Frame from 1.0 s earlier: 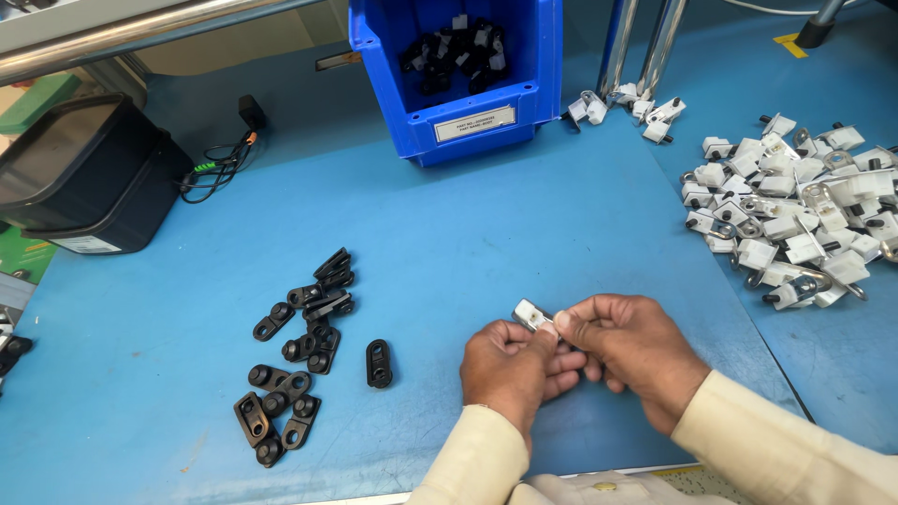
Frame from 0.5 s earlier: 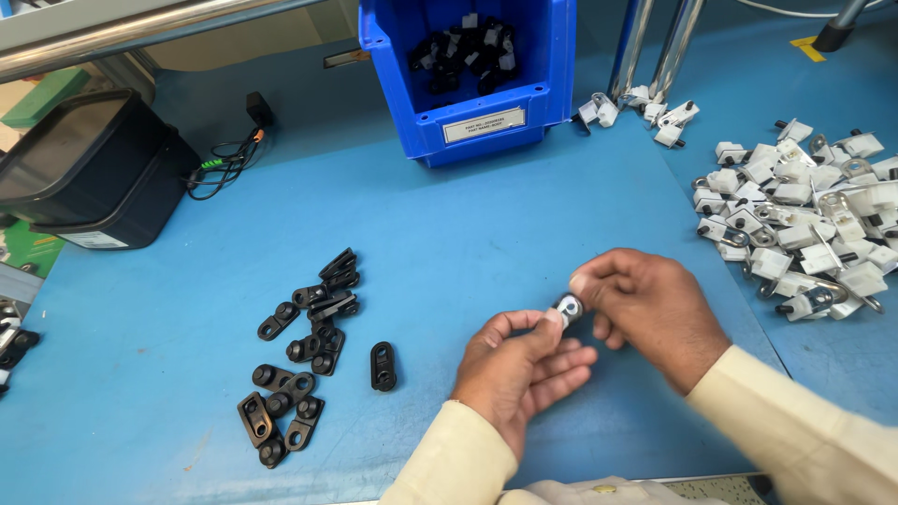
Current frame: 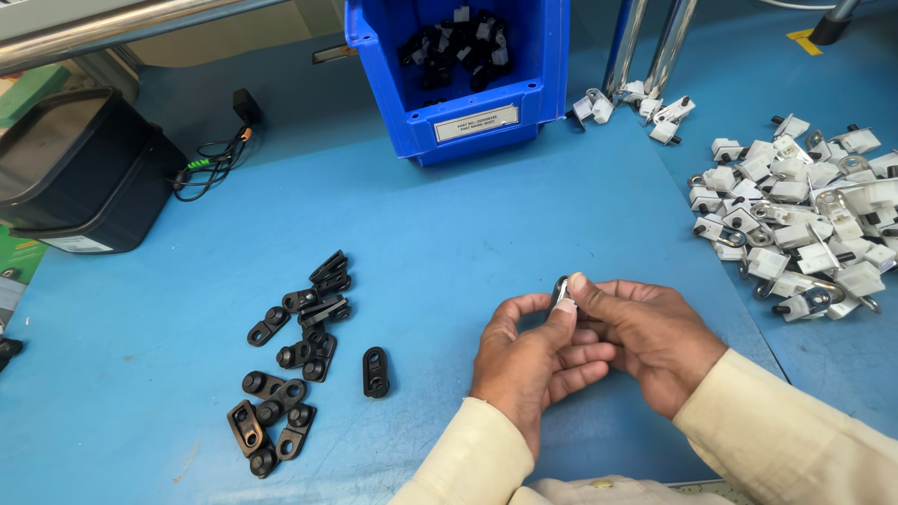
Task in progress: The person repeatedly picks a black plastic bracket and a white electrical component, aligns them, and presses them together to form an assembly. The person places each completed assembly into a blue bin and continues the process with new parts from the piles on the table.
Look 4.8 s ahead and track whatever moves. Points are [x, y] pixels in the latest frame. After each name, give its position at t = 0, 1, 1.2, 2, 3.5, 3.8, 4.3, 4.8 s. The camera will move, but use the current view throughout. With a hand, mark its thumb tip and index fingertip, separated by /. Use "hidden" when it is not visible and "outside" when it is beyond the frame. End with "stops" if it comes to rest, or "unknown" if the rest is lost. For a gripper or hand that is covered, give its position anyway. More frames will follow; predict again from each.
white component and black bracket assembly: [561, 296] [555, 296] [551, 304] [555, 326] [557, 343] [558, 338] [557, 338] [549, 333]
left hand: [565, 301]/[566, 310] [564, 302]/[563, 312] [560, 313]/[556, 317] [564, 339]/[552, 336] [559, 351]/[557, 356] [561, 353]/[554, 353] [560, 351]/[557, 349] [549, 341]/[553, 348]
right hand: [579, 281]/[576, 304] [572, 283]/[568, 308] [573, 286]/[564, 306] [569, 296]/[565, 323] [577, 328]/[569, 324] [578, 327]/[579, 313] [572, 328]/[573, 310] [585, 338]/[576, 301]

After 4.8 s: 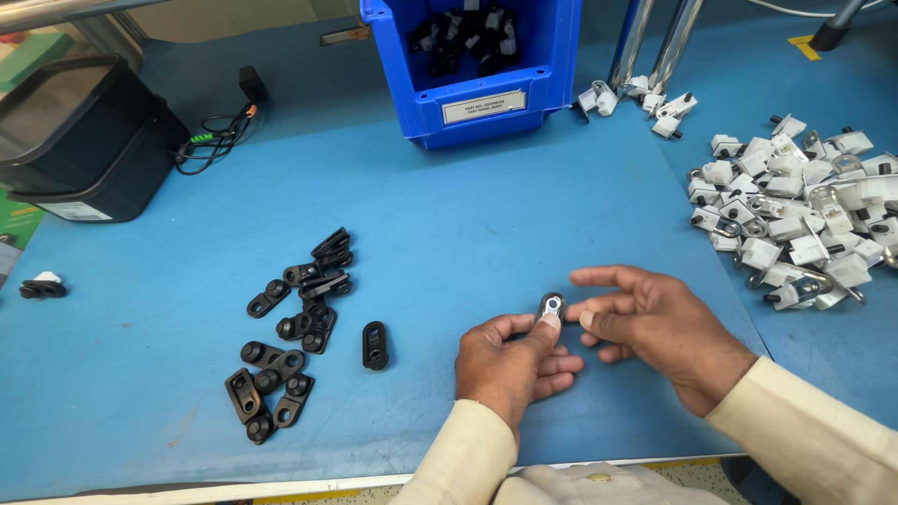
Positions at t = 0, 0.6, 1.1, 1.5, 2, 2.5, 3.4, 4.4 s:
white component and black bracket assembly: [550, 311] [553, 316] [482, 120] hidden hidden hidden hidden hidden
black oval plastic bracket: [375, 345] [375, 345] [376, 341] [378, 338] [437, 326] [448, 315] [469, 325] [488, 340]
white electrical component with metal tab: [666, 126] [666, 126] [664, 124] [663, 123] [663, 179] [600, 200] [568, 219] [566, 240]
left hand: [550, 318]/[553, 327] [547, 337]/[537, 318] [408, 316]/[405, 303] [390, 361]/[363, 333] [434, 351]/[424, 313] [451, 328]/[440, 310] [443, 326]/[431, 312] [470, 334]/[466, 325]
right hand: [586, 318]/[577, 283] [571, 311]/[559, 297] [520, 143]/[518, 110] [647, 128]/[661, 99] [664, 164]/[658, 148] [594, 230]/[588, 221] [567, 243]/[572, 220] [540, 250]/[568, 228]

